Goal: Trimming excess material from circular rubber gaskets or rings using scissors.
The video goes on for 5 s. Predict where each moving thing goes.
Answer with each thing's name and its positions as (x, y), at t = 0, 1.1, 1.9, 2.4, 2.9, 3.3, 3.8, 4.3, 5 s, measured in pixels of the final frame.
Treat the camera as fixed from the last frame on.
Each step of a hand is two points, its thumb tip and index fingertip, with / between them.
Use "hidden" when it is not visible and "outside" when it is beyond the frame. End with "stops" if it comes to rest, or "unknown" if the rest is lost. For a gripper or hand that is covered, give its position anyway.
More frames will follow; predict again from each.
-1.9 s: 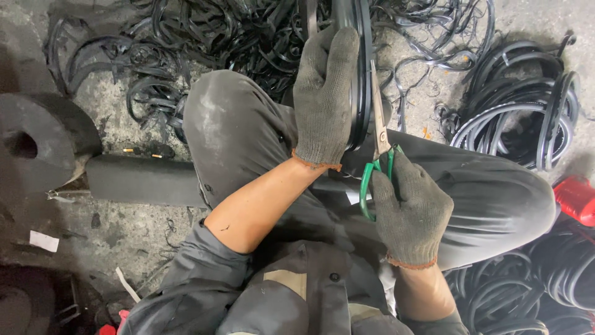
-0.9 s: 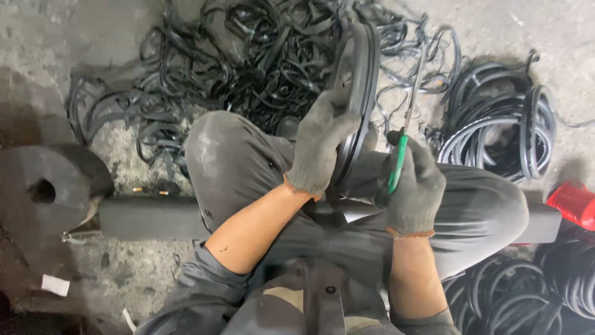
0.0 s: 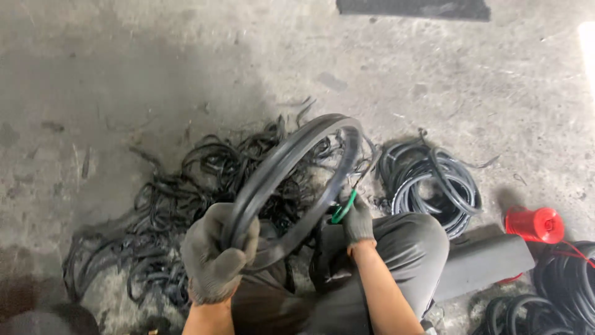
black rubber gasket ring: (293, 191) (319, 151) (308, 206) (302, 211) (303, 191) (282, 180) (270, 194) stops
green-handled scissors: (355, 188) (408, 163) (446, 219) (418, 218) (397, 203) (333, 246) (314, 251) (311, 247) (305, 238)
left hand: (242, 244)/(246, 219) (238, 182)/(254, 169) (178, 175)/(188, 217) (186, 184)/(213, 223) (286, 182)/(306, 175) (268, 176)/(269, 156) (242, 168)/(265, 170) (240, 171)/(265, 175) (241, 173)/(264, 166)
right hand: (346, 194)/(339, 193) (393, 158)/(376, 159) (375, 202)/(360, 213) (395, 197)/(384, 202) (382, 209)/(389, 210) (326, 268)/(335, 244) (313, 273)/(327, 252) (307, 270)/(323, 248) (302, 260)/(316, 243)

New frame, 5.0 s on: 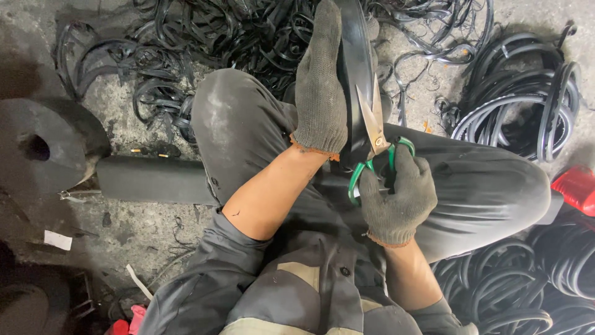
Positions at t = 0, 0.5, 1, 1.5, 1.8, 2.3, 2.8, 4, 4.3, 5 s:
black rubber gasket ring: (357, 70) (355, 67) (353, 67) (350, 67) (346, 67) (338, 65) (350, 63) (368, 60) (384, 55) (341, 103)
green-handled scissors: (378, 142) (377, 138) (377, 137) (377, 140) (376, 143) (373, 147) (376, 146) (392, 117) (475, 88) (372, 124)
left hand: (328, 28)/(360, 24) (325, 29)/(360, 34) (325, 46)/(344, 28) (324, 41)/(337, 15) (312, 34)/(336, 16) (298, 10)/(340, 7) (322, 28)/(347, 19) (358, 47)/(368, 38) (386, 62)/(400, 61) (333, 74)/(347, 63)
right hand: (367, 167)/(391, 152) (364, 164)/(390, 150) (362, 165)/(389, 148) (366, 169)/(392, 149) (365, 170)/(389, 151) (363, 172)/(386, 156) (364, 169)/(390, 153) (387, 147)/(400, 134) (462, 111)/(473, 98) (374, 149)/(385, 132)

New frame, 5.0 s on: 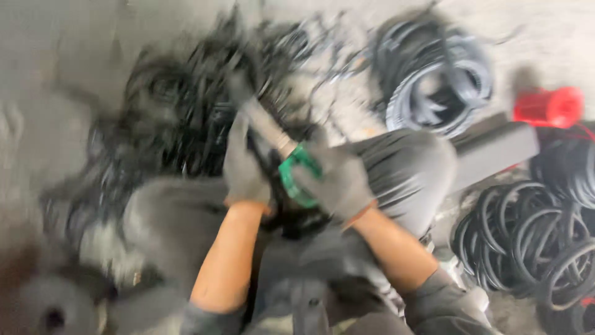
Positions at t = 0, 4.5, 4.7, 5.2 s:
black rubber gasket ring: (258, 140) (255, 121) (255, 120) (244, 121)
left hand: (238, 120)/(251, 105) (157, 150)/(176, 146) (162, 147)/(182, 143) (202, 100)/(217, 100)
right hand: (296, 170)/(302, 151) (291, 181)/(300, 166) (291, 182)/(299, 165) (301, 188)/(307, 165)

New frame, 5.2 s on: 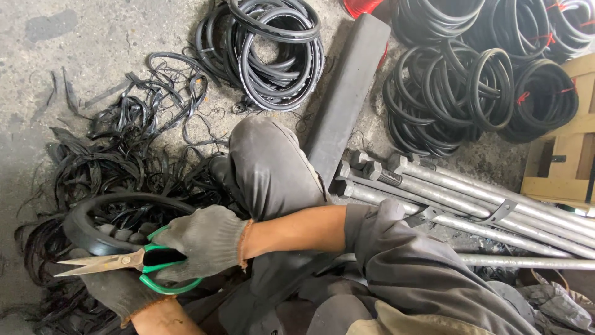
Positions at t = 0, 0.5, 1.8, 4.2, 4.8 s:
black rubber gasket ring: (128, 225) (51, 253) (55, 273) (29, 225) (6, 294)
green-handled scissors: (127, 261) (182, 237) (177, 219) (224, 174) (181, 249)
left hand: (65, 251)/(83, 235) outside/(13, 232) outside/(5, 252) outside outside
right hand: (161, 282)/(160, 249) (203, 257)/(187, 234) (194, 234)/(181, 211) (239, 185)/(221, 162) (207, 265)/(191, 243)

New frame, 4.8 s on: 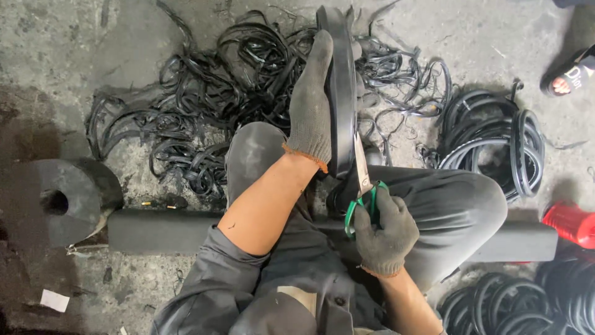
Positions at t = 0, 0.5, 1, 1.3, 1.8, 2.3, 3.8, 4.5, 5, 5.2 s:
black rubber gasket ring: (341, 93) (327, 94) (326, 96) (328, 92) (337, 93) (341, 87) (349, 93) (370, 89) (366, 108) (361, 89)
green-handled scissors: (364, 181) (357, 184) (357, 184) (359, 182) (362, 182) (365, 177) (369, 177) (405, 126) (381, 171) (372, 172)
left hand: (321, 45)/(358, 51) (302, 37)/(340, 43) (300, 29)/(333, 38) (301, 34)/(330, 41) (311, 50)/(337, 58) (319, 31)/(354, 41) (336, 60)/(354, 54) (376, 90)/(383, 87) (350, 75)/(361, 69) (349, 58)/(355, 46)
right hand: (360, 207)/(378, 187) (354, 206)/(373, 185) (352, 206)/(372, 185) (351, 203)/(372, 186) (355, 206)/(374, 187) (358, 202)/(378, 184) (360, 203)/(383, 186) (392, 152)/(404, 144) (383, 191)/(390, 174) (368, 194)/(382, 176)

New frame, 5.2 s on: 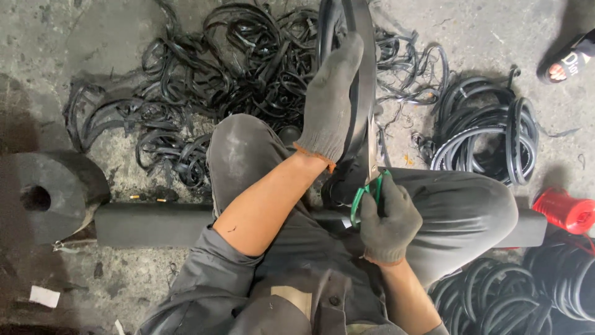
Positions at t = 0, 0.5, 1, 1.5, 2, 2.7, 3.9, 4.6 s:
black rubber gasket ring: (361, 84) (351, 83) (362, 83) (363, 88) (351, 85) (354, 79) (343, 84) (322, 110)
green-handled scissors: (373, 169) (370, 164) (380, 145) (382, 164) (368, 169) (378, 149) (364, 169) (348, 166)
left hand: (349, 52)/(354, 40) (333, 43)/(358, 42) (355, 59)/(366, 52) (348, 56)/(358, 45) (335, 46)/(349, 36) (343, 56)/(364, 56) (327, 49)/(348, 43) (307, 77)/(329, 80)
right hand: (368, 192)/(383, 173) (359, 187)/(379, 179) (372, 167)/(391, 151) (383, 185)/(388, 174) (360, 191)/(380, 176) (371, 176)/(388, 161) (358, 193)/(376, 175) (347, 189)/(366, 170)

